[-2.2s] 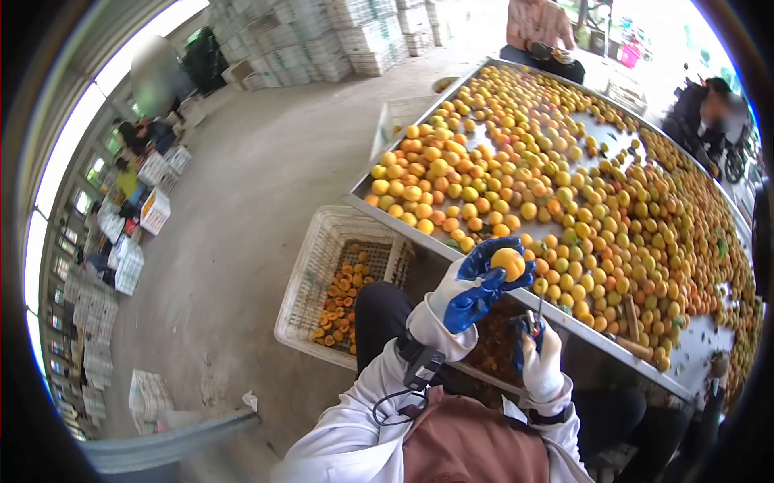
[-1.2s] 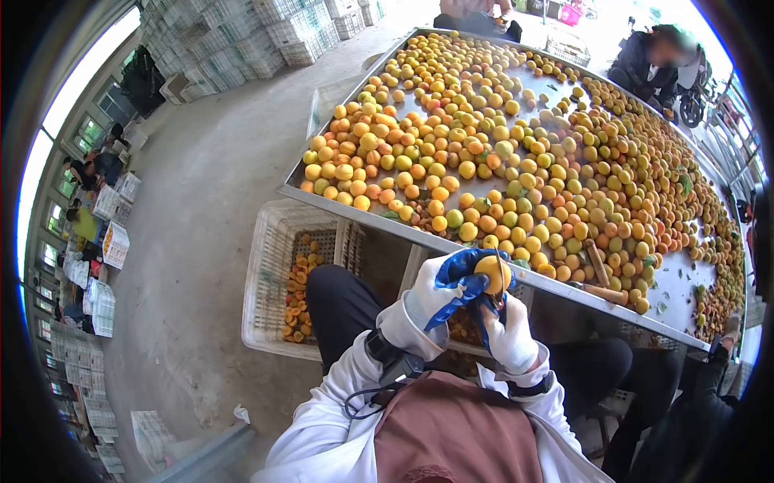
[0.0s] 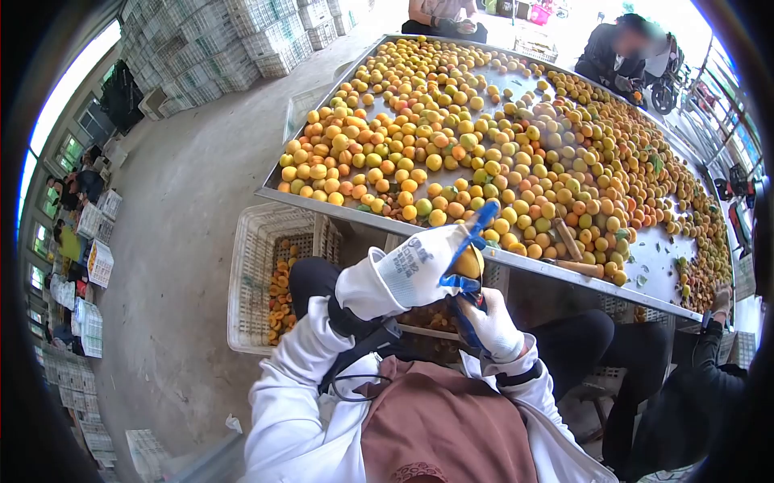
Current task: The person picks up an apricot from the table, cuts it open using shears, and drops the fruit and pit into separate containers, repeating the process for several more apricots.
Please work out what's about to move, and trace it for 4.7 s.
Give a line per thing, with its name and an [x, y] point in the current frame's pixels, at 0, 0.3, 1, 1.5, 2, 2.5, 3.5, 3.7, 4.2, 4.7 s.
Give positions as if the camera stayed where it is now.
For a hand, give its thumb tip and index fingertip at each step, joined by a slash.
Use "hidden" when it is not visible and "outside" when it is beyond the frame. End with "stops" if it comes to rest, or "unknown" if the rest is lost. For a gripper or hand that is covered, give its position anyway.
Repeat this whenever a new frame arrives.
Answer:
curved-blade cutting tool: [476, 293] [487, 296] [491, 312] [484, 315] [485, 293] [490, 273] [550, 259] stops
orange-yellow apricot: [468, 262] [482, 270] [487, 285] [485, 286] [490, 265] [478, 273] [445, 272] [463, 285] [474, 294] [484, 299]
left hand: [475, 283]/[488, 215] [482, 286]/[477, 229] [498, 313]/[496, 261] [497, 302]/[497, 276] [497, 272]/[503, 253] [474, 258]/[483, 266] [437, 257]/[458, 257] [471, 290]/[477, 276] [479, 281]/[479, 286] [481, 284]/[480, 297]
right hand: [455, 303]/[450, 307] [462, 298]/[456, 301] [473, 308]/[460, 304] [459, 318]/[453, 296] [464, 298]/[463, 296] [472, 289]/[481, 254] [539, 251]/[521, 253] [532, 244]/[523, 256] [534, 249]/[520, 260] [538, 246]/[530, 264]

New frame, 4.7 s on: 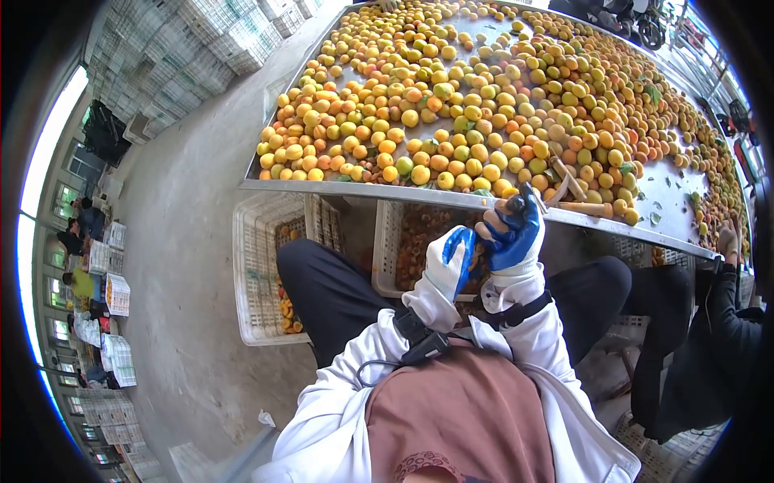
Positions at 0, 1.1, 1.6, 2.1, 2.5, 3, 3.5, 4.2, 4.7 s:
curved-blade cutting tool: [539, 204] [543, 219] [491, 233] [494, 239] [505, 245] [523, 248] [523, 244] [496, 244] [484, 239]
orange-yellow apricot: [476, 254] [451, 241] [455, 228] [451, 242] [475, 246] [447, 231] [398, 229] [314, 226] hidden
left hand: [471, 238]/[473, 252] [441, 217]/[465, 225] [462, 239]/[464, 212] [461, 259]/[462, 223] [477, 263]/[485, 228] [456, 241]/[462, 228] [447, 257]/[447, 252] [322, 243]/[329, 209] [277, 160]/[269, 147]
right hand: [529, 187]/[522, 208] [528, 200]/[517, 215] [466, 248]/[466, 239] [482, 258]/[475, 250] [485, 254]/[483, 256] [504, 250]/[502, 252] [506, 249]/[512, 255] [486, 247]/[491, 250] [473, 244]/[476, 240]

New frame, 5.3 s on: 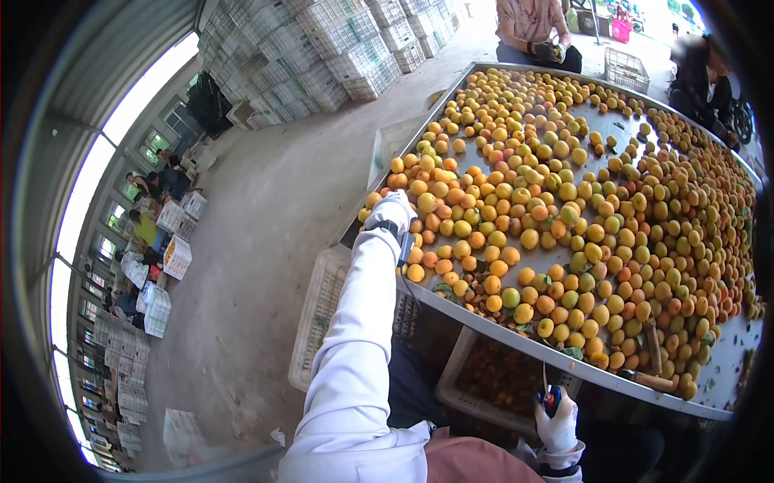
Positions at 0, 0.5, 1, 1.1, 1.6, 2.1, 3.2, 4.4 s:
curved-blade cutting tool: [548, 394] [542, 407] [521, 428] [526, 430] [535, 424] [545, 426] [553, 413] [558, 395]
orange-yellow apricot: hidden [428, 245] [504, 409] [509, 418] [529, 426] [552, 412] [562, 395] hidden
left hand: [412, 216]/[399, 192] [427, 261]/[430, 224] [492, 432]/[512, 355] [497, 440]/[518, 361] [524, 455]/[536, 369] [555, 429]/[572, 387] [562, 404]/[574, 376] [561, 387]/[564, 384]
right hand: [539, 400]/[545, 397] [533, 416]/[535, 405] [506, 442]/[506, 433] [510, 444]/[512, 436] [520, 437]/[524, 428] [530, 434]/[536, 426] [542, 419]/[529, 415] [552, 399]/[551, 387]

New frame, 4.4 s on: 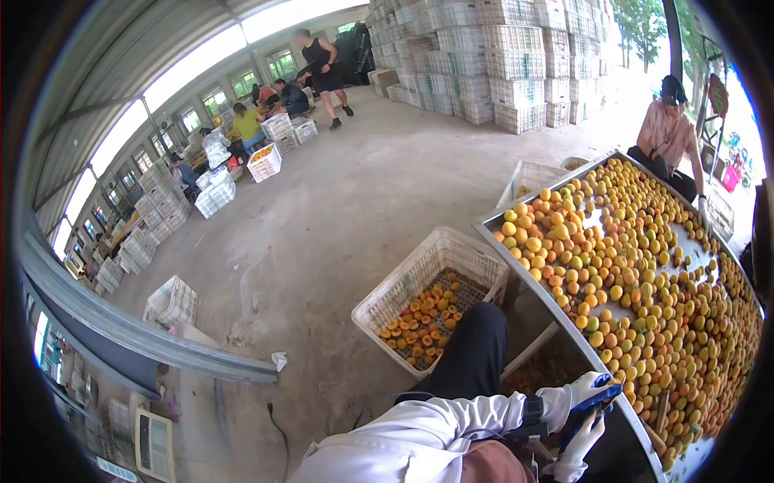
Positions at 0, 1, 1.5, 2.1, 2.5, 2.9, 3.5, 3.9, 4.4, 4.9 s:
curved-blade cutting tool: [596, 411] [610, 410] [604, 401] [652, 407] [648, 404] [647, 398] [643, 403] [620, 409] [607, 419] [588, 405]
orange-yellow apricot: hidden [598, 409] [587, 388] [597, 405] [593, 405] [590, 407] [585, 412] [598, 395] [595, 340] hidden
left hand: [617, 388]/[613, 393] [608, 389]/[617, 392] [588, 365]/[603, 376] [604, 395]/[602, 401] [600, 386]/[598, 402] [597, 387]/[593, 404] [592, 414]/[600, 405] [604, 379]/[603, 379] [594, 321]/[597, 331] [533, 244]/[533, 226]
right hand: [593, 410]/[591, 404] [606, 410]/[601, 403] [593, 404]/[606, 392] [656, 392]/[647, 394] [649, 391]/[639, 390] [650, 385]/[638, 393] [644, 396]/[634, 407] [612, 401]/[609, 400] [590, 418]/[593, 412] [579, 406]/[584, 406]

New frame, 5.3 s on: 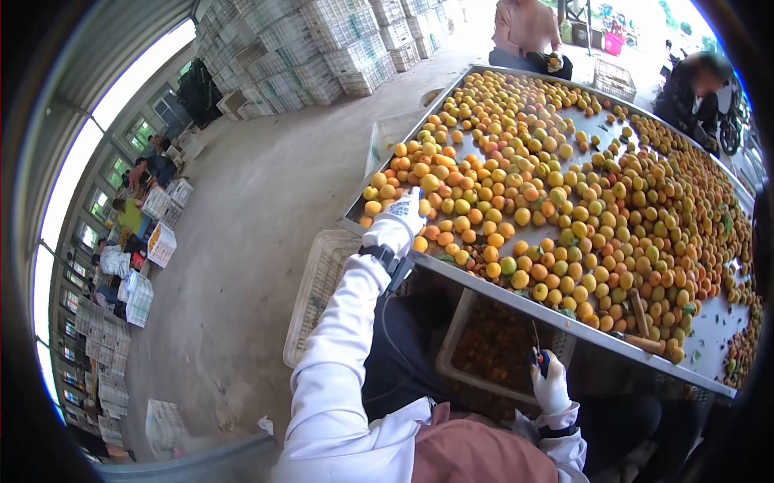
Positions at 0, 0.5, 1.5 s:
curved-blade cutting tool: [539, 356] [552, 359] [561, 367]
yellow apricot: hidden [549, 322] [567, 348]
left hand: [419, 215]/[417, 190] [539, 319]/[551, 301] [567, 346]/[575, 335]
right hand: [532, 367]/[537, 356] [541, 371]/[543, 366] [548, 372]/[550, 365]

